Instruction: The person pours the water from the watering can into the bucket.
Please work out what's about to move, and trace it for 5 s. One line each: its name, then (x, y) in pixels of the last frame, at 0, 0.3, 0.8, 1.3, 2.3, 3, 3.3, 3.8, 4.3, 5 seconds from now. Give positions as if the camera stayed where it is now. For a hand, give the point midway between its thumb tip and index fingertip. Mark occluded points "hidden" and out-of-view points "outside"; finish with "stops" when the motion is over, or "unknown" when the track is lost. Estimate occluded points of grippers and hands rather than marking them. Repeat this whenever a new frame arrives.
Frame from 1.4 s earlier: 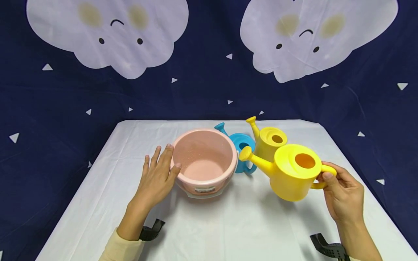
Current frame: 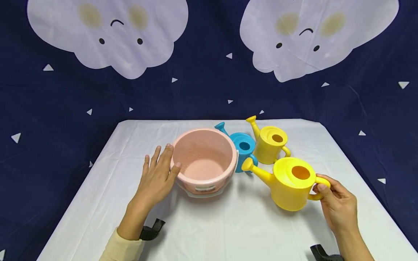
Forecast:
yellow watering can: (292, 184) (289, 188) (286, 195) (283, 199) (280, 201) (275, 202) stops
right hand: (320, 181) (317, 185) (313, 191) (309, 194) (306, 199) (301, 204) (300, 205) (300, 203) (303, 187) (291, 171)

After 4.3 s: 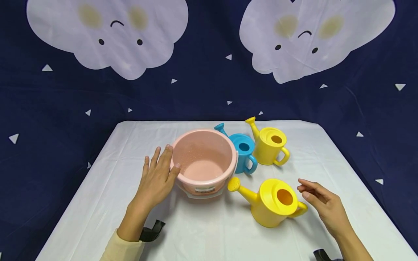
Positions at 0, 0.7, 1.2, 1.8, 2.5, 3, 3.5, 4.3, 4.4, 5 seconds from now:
right hand: (303, 188) (290, 172) (282, 167) (275, 163) (269, 159) (263, 159) (257, 161) (250, 164) (250, 164) (255, 159)

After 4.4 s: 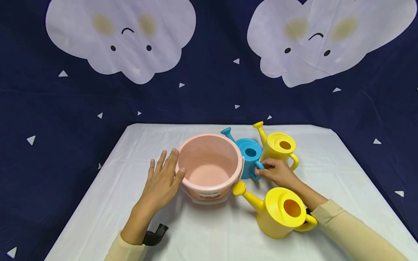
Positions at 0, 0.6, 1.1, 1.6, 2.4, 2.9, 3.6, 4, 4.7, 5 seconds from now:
blue watering can: (248, 159) (249, 158) (250, 159) (250, 159) (255, 162) (258, 164) (262, 166) (269, 162) (275, 160) (278, 158)
right hand: (257, 170) (262, 164) (264, 162) (265, 162) (272, 163) (277, 161) (282, 159) (289, 157) (297, 156) (302, 153)

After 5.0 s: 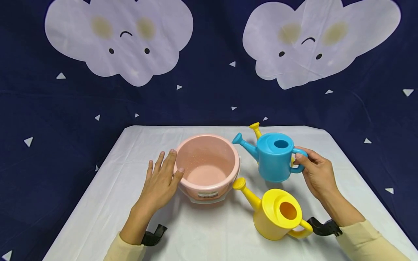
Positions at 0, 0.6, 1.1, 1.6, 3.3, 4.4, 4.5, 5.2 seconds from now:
blue watering can: (274, 157) (281, 152) (284, 150) (284, 151) (271, 151) (268, 150) stops
right hand: (297, 152) (305, 147) (309, 144) (308, 143) (290, 137) (284, 134) (284, 134) (279, 133)

